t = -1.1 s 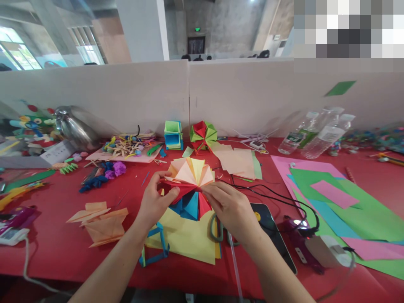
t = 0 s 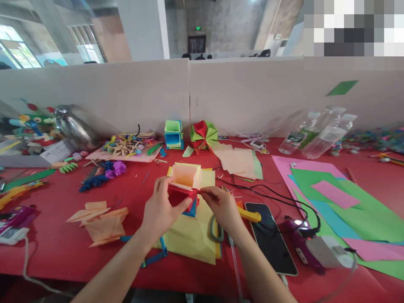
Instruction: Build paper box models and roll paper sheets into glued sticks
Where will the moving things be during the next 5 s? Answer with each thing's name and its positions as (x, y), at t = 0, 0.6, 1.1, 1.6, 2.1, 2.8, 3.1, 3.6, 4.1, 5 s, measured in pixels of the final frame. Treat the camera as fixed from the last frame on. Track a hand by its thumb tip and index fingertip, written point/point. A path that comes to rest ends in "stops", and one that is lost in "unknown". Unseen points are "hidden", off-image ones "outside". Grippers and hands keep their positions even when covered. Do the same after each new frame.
peach, yellow, red and blue paper wheel: (186, 189) (189, 185) (198, 183) (197, 182) (196, 184) (196, 187) (196, 186) (194, 170) (189, 183) (190, 192)
left hand: (185, 197)/(174, 179) (172, 181)/(174, 176) (180, 186)/(184, 180) (182, 184)/(184, 177) (184, 183)/(185, 178) (184, 186)/(185, 185) (184, 186)/(185, 185) (180, 172)/(181, 170) (176, 185)/(177, 180) (179, 192)/(178, 192)
right hand: (203, 193)/(199, 191) (204, 189)/(203, 186) (205, 181)/(202, 179) (204, 181)/(202, 176) (206, 180)/(203, 178) (204, 185)/(203, 182) (204, 184)/(203, 182) (206, 174)/(205, 168) (201, 186)/(200, 175) (203, 188)/(201, 186)

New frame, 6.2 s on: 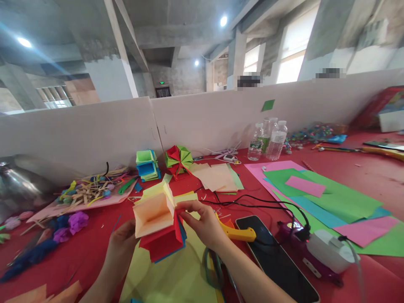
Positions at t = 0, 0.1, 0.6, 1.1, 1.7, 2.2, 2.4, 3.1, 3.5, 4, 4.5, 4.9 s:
left hand: (148, 228)/(146, 220) (148, 227)/(147, 217) (151, 225)/(152, 219) (149, 226)/(151, 223) (146, 218)/(149, 226) (147, 222)/(149, 231) (148, 223)/(148, 232) (134, 212)/(139, 212) (135, 214)/(140, 212) (136, 217)/(139, 216) (132, 216)/(138, 215) (132, 216)/(138, 215)
right hand: (180, 212)/(176, 207) (180, 212)/(176, 207) (178, 216)/(175, 212) (184, 224)/(179, 214) (181, 219)/(180, 215) (180, 218)/(180, 219) (180, 220)/(181, 218) (195, 197)/(196, 189) (198, 207)/(192, 200) (189, 224)/(187, 217) (199, 195)/(194, 190) (201, 198)/(200, 191)

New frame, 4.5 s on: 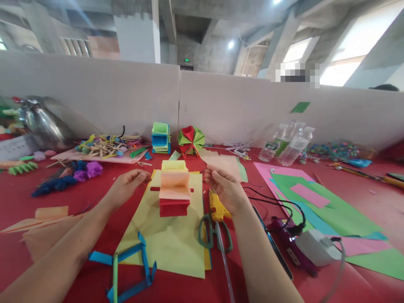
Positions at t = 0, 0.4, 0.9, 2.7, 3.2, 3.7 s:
blue paper stick frame: (130, 269) (130, 269) (130, 269) (130, 269) (162, 261) (172, 221)
left hand: (147, 174)/(150, 176) (147, 173)/(150, 175) (152, 184)/(154, 181) (148, 178)/(152, 173) (148, 177)/(152, 171) (152, 180)/(154, 176)
right hand: (211, 172)/(206, 167) (215, 172)/(214, 167) (198, 205)/(192, 193) unknown

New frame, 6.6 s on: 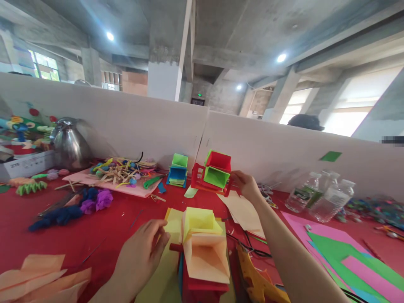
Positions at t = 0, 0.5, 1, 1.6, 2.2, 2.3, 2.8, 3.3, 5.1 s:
red and green paper wheel on stand: (215, 173) (166, 189) (146, 195) (133, 192) (151, 184) (168, 171) (213, 172) (207, 174) hidden
left hand: (167, 232)/(168, 226) (138, 207)/(124, 181) (135, 205)/(140, 190) (138, 205)/(142, 205) (126, 203)/(131, 194) (125, 202)/(128, 187) (167, 233)/(169, 216) (171, 243)/(174, 226) (171, 241)/(178, 227)
right hand: (230, 174)/(227, 175) (200, 179)/(190, 178) (173, 195)/(163, 178) (186, 183)/(185, 170) (185, 176)/(185, 175) (196, 166)/(196, 166) (224, 171)/(224, 170) (216, 174)/(215, 172) unknown

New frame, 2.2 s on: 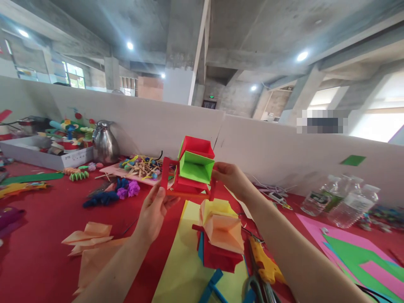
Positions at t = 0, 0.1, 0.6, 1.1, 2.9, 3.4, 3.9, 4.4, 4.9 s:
red and green paper wheel on stand: (194, 168) (207, 160) (229, 165) (223, 168) hidden (212, 166) stops
small light green paper scrap: (206, 188) (206, 188) (206, 188) (206, 188) (206, 188) (206, 188) (206, 188) (206, 193) (227, 187)
left hand: (164, 187)/(165, 181) (162, 187)/(162, 176) (191, 215)/(192, 203) (192, 226)/(195, 213) (193, 224)/(199, 214) (193, 224)/(198, 214) (194, 225)/(199, 216) (195, 226)/(199, 220) (194, 225)/(197, 226)
right hand: (207, 170)/(206, 170) (215, 163)/(215, 164) (238, 171)/(238, 170) (229, 174)/(229, 172) unknown

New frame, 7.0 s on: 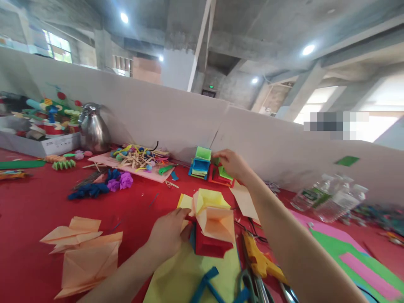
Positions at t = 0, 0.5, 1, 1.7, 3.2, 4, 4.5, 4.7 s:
blue paper stick frame: (217, 290) (217, 290) outside outside (212, 277) (216, 264) (202, 263) (211, 259)
left hand: (189, 223)/(191, 212) (201, 239)/(188, 195) outside/(194, 299) (244, 295)/(232, 252) (194, 206)/(183, 197) (221, 287)/(214, 229) (210, 252)/(205, 250) (219, 280)/(214, 238)
right hand: (222, 158)/(214, 158) (250, 271)/(247, 270) (241, 297)/(232, 293) (261, 291)/(255, 286) (237, 258)/(234, 257) (232, 237)/(226, 232) (221, 262)/(213, 248) (227, 253)/(222, 251)

